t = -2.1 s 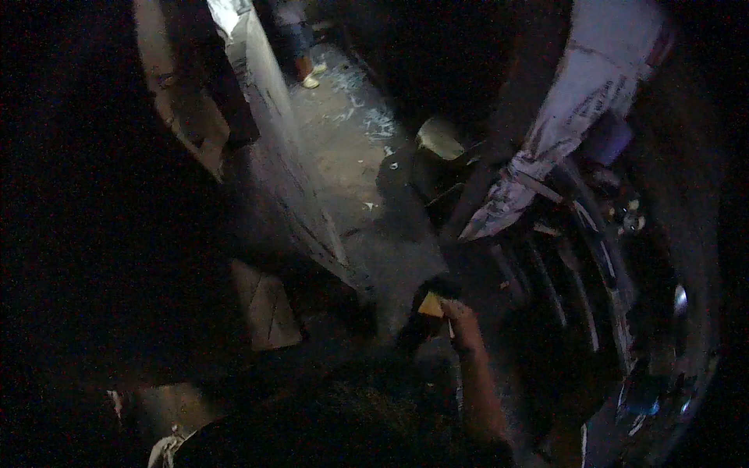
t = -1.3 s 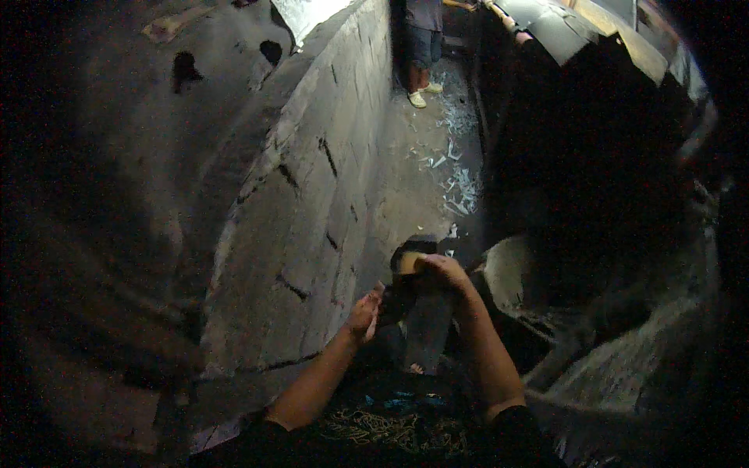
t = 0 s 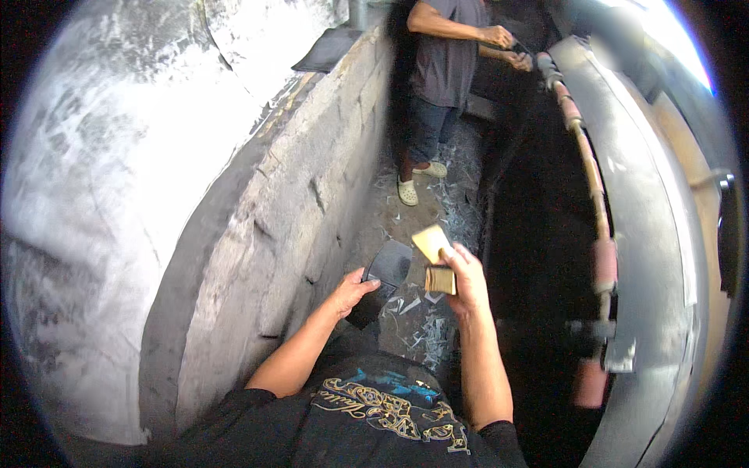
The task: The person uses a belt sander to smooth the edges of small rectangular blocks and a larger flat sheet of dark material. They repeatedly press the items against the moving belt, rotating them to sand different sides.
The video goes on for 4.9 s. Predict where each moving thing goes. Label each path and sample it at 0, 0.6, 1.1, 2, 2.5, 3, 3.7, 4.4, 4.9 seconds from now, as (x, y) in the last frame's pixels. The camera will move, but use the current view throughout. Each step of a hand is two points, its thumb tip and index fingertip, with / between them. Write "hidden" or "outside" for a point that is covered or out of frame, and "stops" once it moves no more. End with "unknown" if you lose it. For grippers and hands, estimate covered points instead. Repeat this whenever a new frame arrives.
tan heel block with black rubber cap: (431, 243) (318, 58) (316, 44) (303, 48) (418, 106) outside hidden hidden outside
tan heel block with black rubber cap: (440, 280) (388, 130) (347, 40) (359, 51) (411, 225) outside outside hidden hidden
flat dark shoe sole sheet: (380, 281) (360, 225) (360, 195) (357, 191) (424, 135) (571, 374) outside outside hidden
left hand: (379, 284)/(383, 276) (356, 230)/(353, 225) (360, 204)/(355, 200) (350, 194)/(347, 195) (390, 141)/(396, 129) (572, 352)/(582, 355) outside outside outside
right hand: (443, 249)/(440, 248) (319, 58)/(338, 48) (328, 12)/(324, 23) (321, 36)/(329, 32) (406, 140)/(436, 116) unknown

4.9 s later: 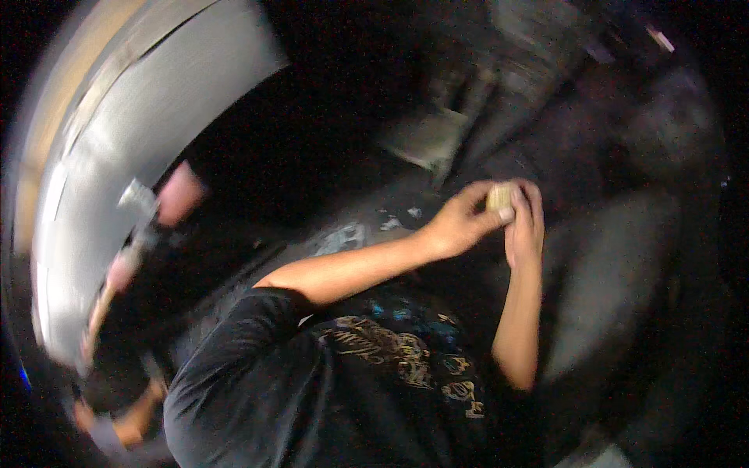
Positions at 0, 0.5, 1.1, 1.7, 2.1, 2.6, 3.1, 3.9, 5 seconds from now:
tan heel block with black rubber cap: (501, 199) (295, 237) (223, 226) (210, 221) (219, 240) (218, 226) (211, 222) (213, 221) (211, 233)
left hand: (507, 216)/(500, 188) (302, 257)/(278, 219) (221, 244)/(220, 223) (205, 237)/(209, 216) (221, 264)/(208, 226) (209, 237)/(216, 218) (207, 236)/(212, 215) (206, 237)/(215, 221) (216, 254)/(203, 222)
right hand: (522, 189)/(512, 180) (305, 239)/(299, 220) (229, 230)/(234, 216) (215, 224)/(227, 213) (223, 240)/(231, 224) (222, 226)/(233, 215) (218, 226)/(227, 216) (224, 220)/(229, 217) (220, 239)/(224, 217)

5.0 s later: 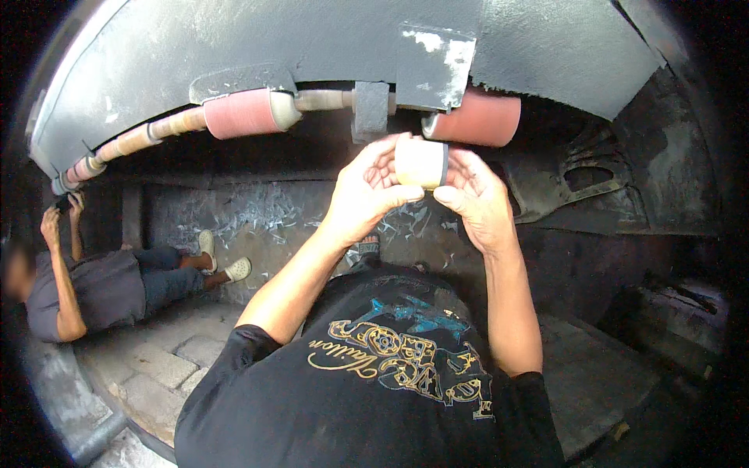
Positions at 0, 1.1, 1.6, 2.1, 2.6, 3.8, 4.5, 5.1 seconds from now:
tan heel block with black rubber cap: (420, 163) (422, 161) (423, 180) (428, 150) (404, 200) (419, 183) (422, 153) (414, 193)
left hand: (421, 194)/(409, 139) (424, 178)/(422, 143) (420, 209)/(410, 153) (421, 167)/(422, 142) (373, 187)/(423, 184) (421, 207)/(419, 176) (420, 172)/(418, 148) (387, 205)/(418, 170)
right hand: (439, 183)/(437, 155) (435, 171)/(429, 155) (437, 190)/(428, 171) (437, 162)/(432, 150) (446, 232)/(447, 196) (435, 193)/(434, 171) (435, 167)/(433, 152) (448, 229)/(457, 182)

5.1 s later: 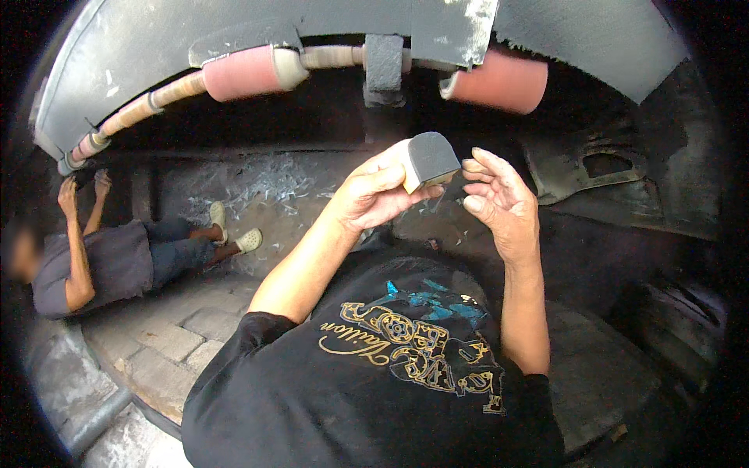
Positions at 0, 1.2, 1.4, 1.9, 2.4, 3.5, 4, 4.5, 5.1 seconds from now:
tan heel block with black rubber cap: (429, 160) (436, 131) (434, 112) (440, 118) (443, 161) (473, 127) (450, 130) (474, 130) (455, 120)
left hand: (400, 170)/(433, 137) (438, 146)/(434, 119) (441, 117)/(445, 107) (447, 133)/(436, 100) (438, 174)/(429, 128) (443, 126)/(470, 122) (432, 135)/(457, 131) (454, 126)/(480, 123) (432, 117)/(454, 116)
right hand: (464, 200)/(476, 152) (457, 138)/(443, 131) (460, 119)/(442, 118) (462, 128)/(446, 115) (451, 187)/(465, 141) (462, 135)/(488, 130) (452, 139)/(461, 134) (470, 143)/(492, 133) (452, 128)/(468, 135)

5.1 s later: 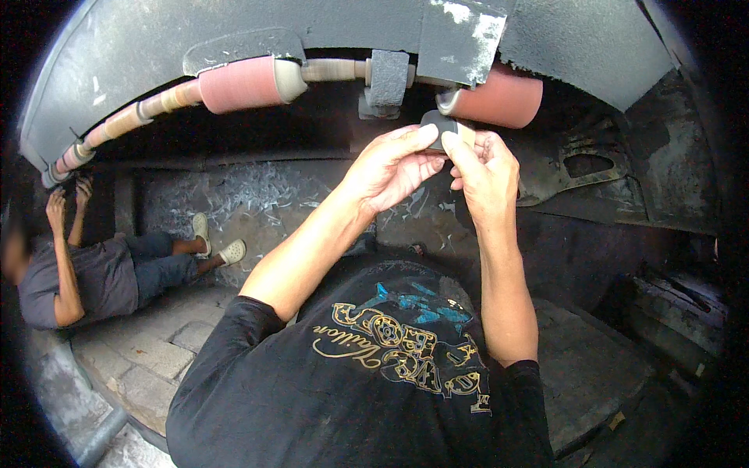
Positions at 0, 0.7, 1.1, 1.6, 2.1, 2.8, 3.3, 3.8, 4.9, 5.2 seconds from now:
tan heel block with black rubber cap: (447, 131) (445, 133) (475, 144) (435, 155) (435, 130) (433, 137) (439, 134) (430, 133) (436, 151) (429, 128)
left hand: (426, 129)/(446, 127) (423, 132)/(445, 128) (458, 139)/(467, 136) (426, 173)/(426, 132) (431, 140)/(429, 117) (431, 151)/(425, 124) (436, 159)/(424, 117) (427, 152)/(430, 131) (436, 169)/(422, 125) (436, 133)/(440, 122)
right hand: (445, 139)/(459, 145) (448, 138)/(461, 137) (470, 162)/(488, 146) (450, 166)/(447, 145) (447, 140)/(443, 127) (448, 146)/(442, 136) (453, 149)/(452, 131) (449, 148)/(438, 142) (458, 152)/(443, 147) (445, 133)/(441, 135)

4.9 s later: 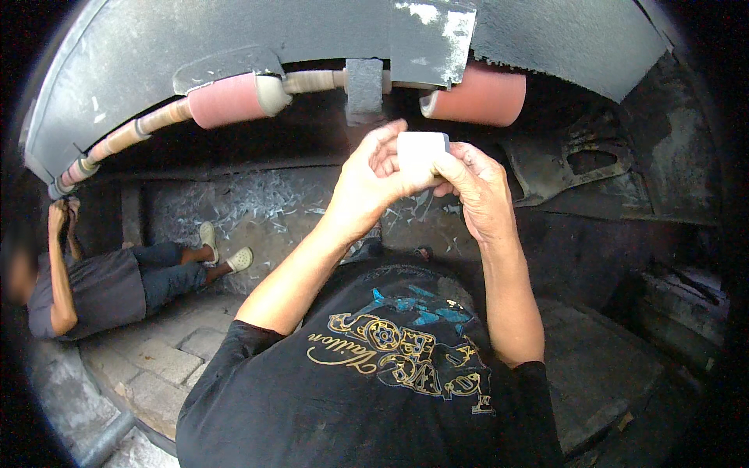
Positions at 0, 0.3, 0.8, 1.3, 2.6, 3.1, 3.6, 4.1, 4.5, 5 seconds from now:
tan heel block with black rubber cap: (423, 156) (416, 132) (423, 153) (613, 266) (589, 443) hidden hidden hidden hidden hidden
tan heel block with black rubber cap: hidden hidden hidden (632, 430) (657, 376) (508, 249) (420, 160) (426, 150) (394, 190) (435, 169)
left hand: (423, 174)/(410, 130) (420, 138)/(427, 126) (424, 187)/(404, 124) (458, 234)/(471, 215) (479, 270)/(488, 248) (475, 259)/(479, 206) (414, 172)/(407, 135) (427, 182)/(422, 140) (392, 207)/(379, 177) (420, 170)/(408, 137)
right hand: (443, 156)/(432, 151) (433, 137)/(431, 138) (437, 177)/(438, 136) (607, 269)/(621, 255) (660, 366)/(661, 375) (495, 239)/(479, 220) (427, 161)/(420, 138) (442, 168)/(440, 145) (404, 194)/(392, 176) (434, 164)/(423, 138)

